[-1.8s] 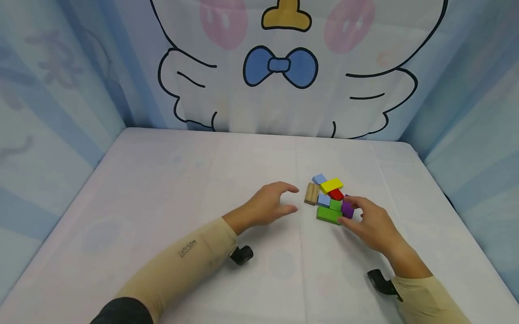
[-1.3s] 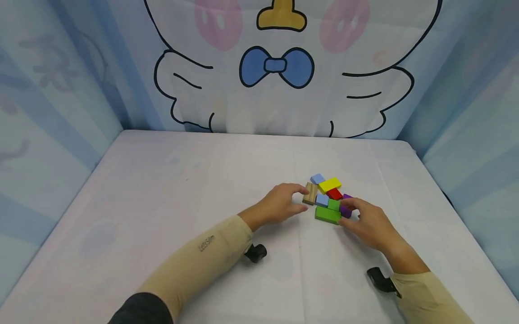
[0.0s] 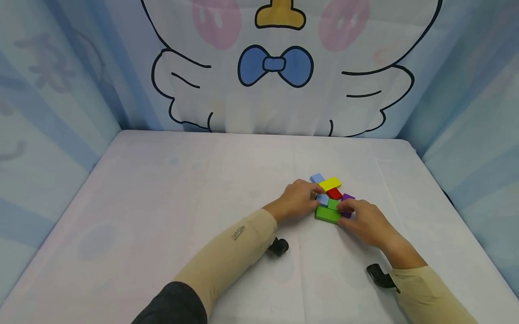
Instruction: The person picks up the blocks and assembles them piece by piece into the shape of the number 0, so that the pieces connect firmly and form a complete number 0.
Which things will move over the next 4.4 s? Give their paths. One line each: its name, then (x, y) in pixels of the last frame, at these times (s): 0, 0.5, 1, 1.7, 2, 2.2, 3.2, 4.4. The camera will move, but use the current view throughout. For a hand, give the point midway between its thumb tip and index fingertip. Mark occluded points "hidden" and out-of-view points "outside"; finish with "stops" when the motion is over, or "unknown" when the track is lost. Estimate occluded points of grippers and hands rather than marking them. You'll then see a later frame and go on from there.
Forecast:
long green block: (328, 215) (328, 216) (328, 217) (329, 221) (329, 221) (329, 222) (334, 228) (334, 231)
small light blue block: (323, 200) (323, 201) (323, 203) (322, 207) (321, 208) (321, 209) (317, 216) (315, 216)
left hand: (323, 197) (323, 197) (322, 200) (320, 205) (320, 206) (320, 207) (317, 212) (318, 215)
right hand: (338, 214) (337, 216) (337, 217) (338, 221) (338, 222) (339, 223) (342, 227) (343, 231)

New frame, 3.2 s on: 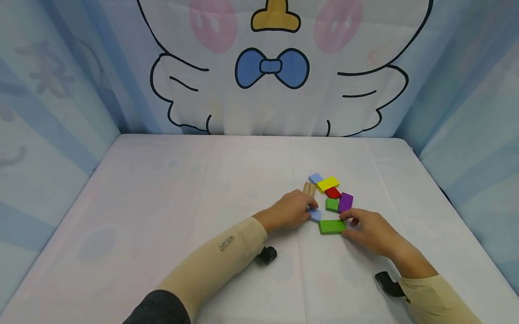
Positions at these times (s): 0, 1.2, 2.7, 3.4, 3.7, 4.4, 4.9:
long green block: (332, 227) (332, 229) (330, 235) (328, 238) (327, 239) (325, 241) (324, 242)
small light blue block: (315, 215) (313, 215) (309, 219) (308, 223) (307, 223) (308, 227) (308, 228)
left hand: (315, 211) (316, 214) (311, 218) (310, 222) (309, 223) (310, 226) (310, 228)
right hand: (341, 226) (341, 229) (339, 234) (336, 238) (335, 239) (334, 242) (333, 243)

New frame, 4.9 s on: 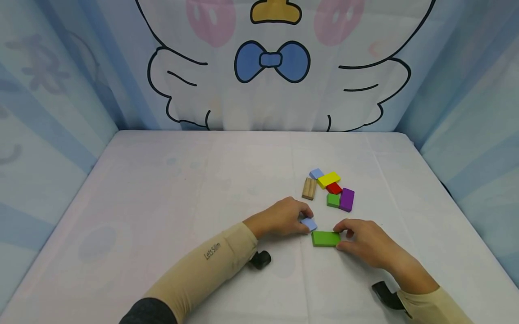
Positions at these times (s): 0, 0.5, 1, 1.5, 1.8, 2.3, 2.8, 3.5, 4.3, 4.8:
right hand: (334, 239) (334, 239) (334, 239) (334, 239) (334, 239) (334, 239) (334, 238) (334, 239) (342, 216) (341, 205)

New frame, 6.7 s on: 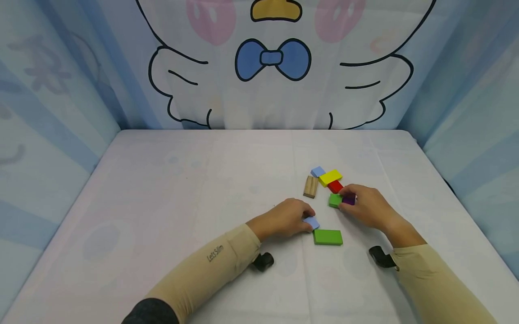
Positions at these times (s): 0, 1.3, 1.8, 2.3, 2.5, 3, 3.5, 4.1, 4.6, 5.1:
small green block: (335, 201) (340, 212) (342, 215) (342, 219) (342, 221) stops
right hand: (339, 200) (345, 212) (346, 216) (345, 220) (344, 222) (344, 225) stops

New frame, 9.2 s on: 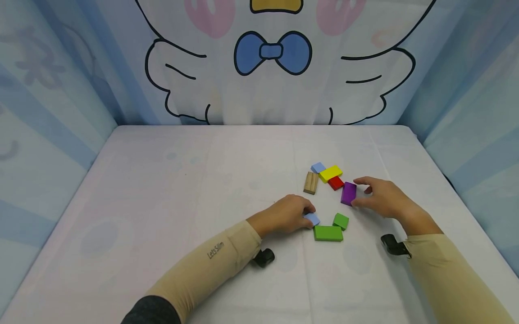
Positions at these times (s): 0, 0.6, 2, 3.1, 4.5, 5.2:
purple block: (349, 193) (348, 193) (340, 191) (339, 194) (338, 201) (339, 202)
right hand: (352, 193) (351, 194) (343, 191) (342, 194) (341, 200) (341, 202)

